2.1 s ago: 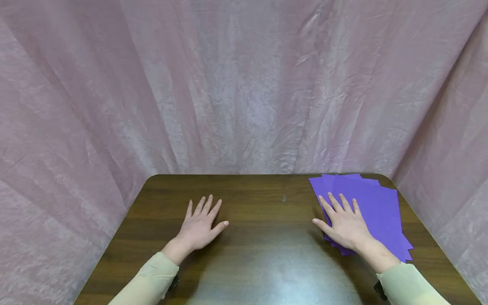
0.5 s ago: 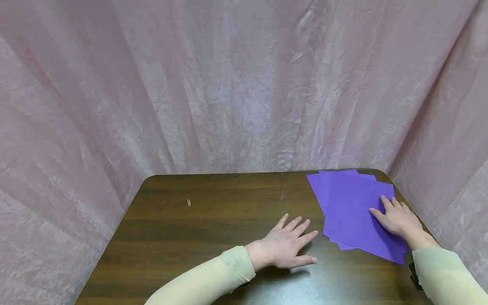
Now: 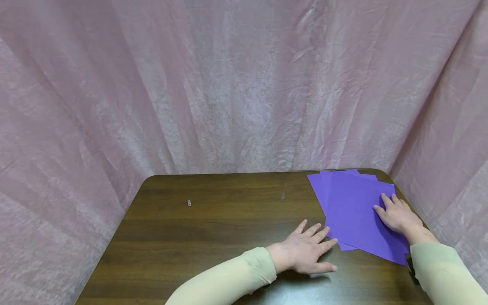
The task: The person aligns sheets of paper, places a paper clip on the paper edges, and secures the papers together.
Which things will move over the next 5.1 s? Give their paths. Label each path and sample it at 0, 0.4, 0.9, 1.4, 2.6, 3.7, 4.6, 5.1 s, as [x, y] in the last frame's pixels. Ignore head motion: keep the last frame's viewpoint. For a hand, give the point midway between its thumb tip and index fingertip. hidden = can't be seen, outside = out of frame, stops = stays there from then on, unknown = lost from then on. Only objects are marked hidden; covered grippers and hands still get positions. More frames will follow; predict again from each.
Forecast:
stack of purple paper sheets: [360, 213] [360, 212] [354, 213] [352, 214] [341, 217] [328, 220] [317, 222] [305, 224]
left hand: [334, 253] [337, 251] [335, 250] [333, 251] [319, 253] [318, 248] [306, 254] [291, 255]
right hand: [376, 199] [374, 201] [370, 203] [371, 201] [360, 204] [348, 201] [338, 204] [327, 206]

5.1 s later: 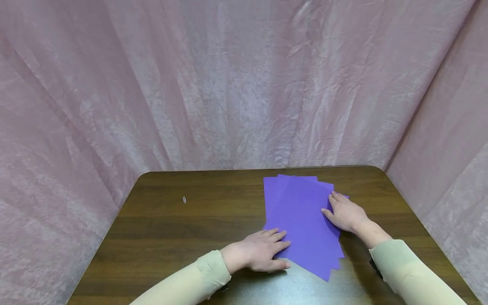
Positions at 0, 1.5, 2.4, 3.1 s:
stack of purple paper sheets: [301, 221] [262, 224] stops
left hand: [287, 252] [245, 252] [222, 202] [216, 198]
right hand: [323, 203] [288, 202] [310, 203] [304, 206]

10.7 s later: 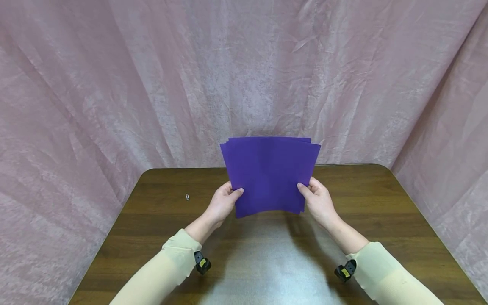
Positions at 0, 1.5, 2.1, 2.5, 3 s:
left hand: [243, 186] [243, 187] [241, 168] [240, 151] [243, 160]
right hand: [292, 180] [292, 187] [293, 184] [296, 175] [297, 162]

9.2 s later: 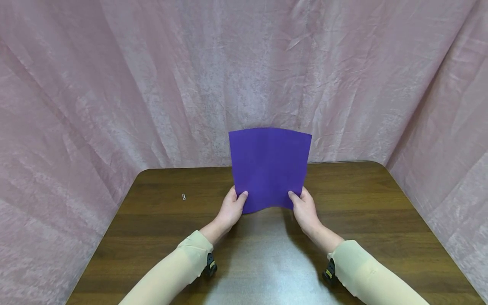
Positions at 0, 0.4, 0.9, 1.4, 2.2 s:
stack of purple paper sheets: [270, 169] [269, 177] [269, 192] [269, 194] [266, 197]
left hand: [246, 187] [244, 193] [244, 207] [243, 200] [240, 188]
right hand: [286, 188] [287, 196] [287, 211] [287, 214] [285, 216]

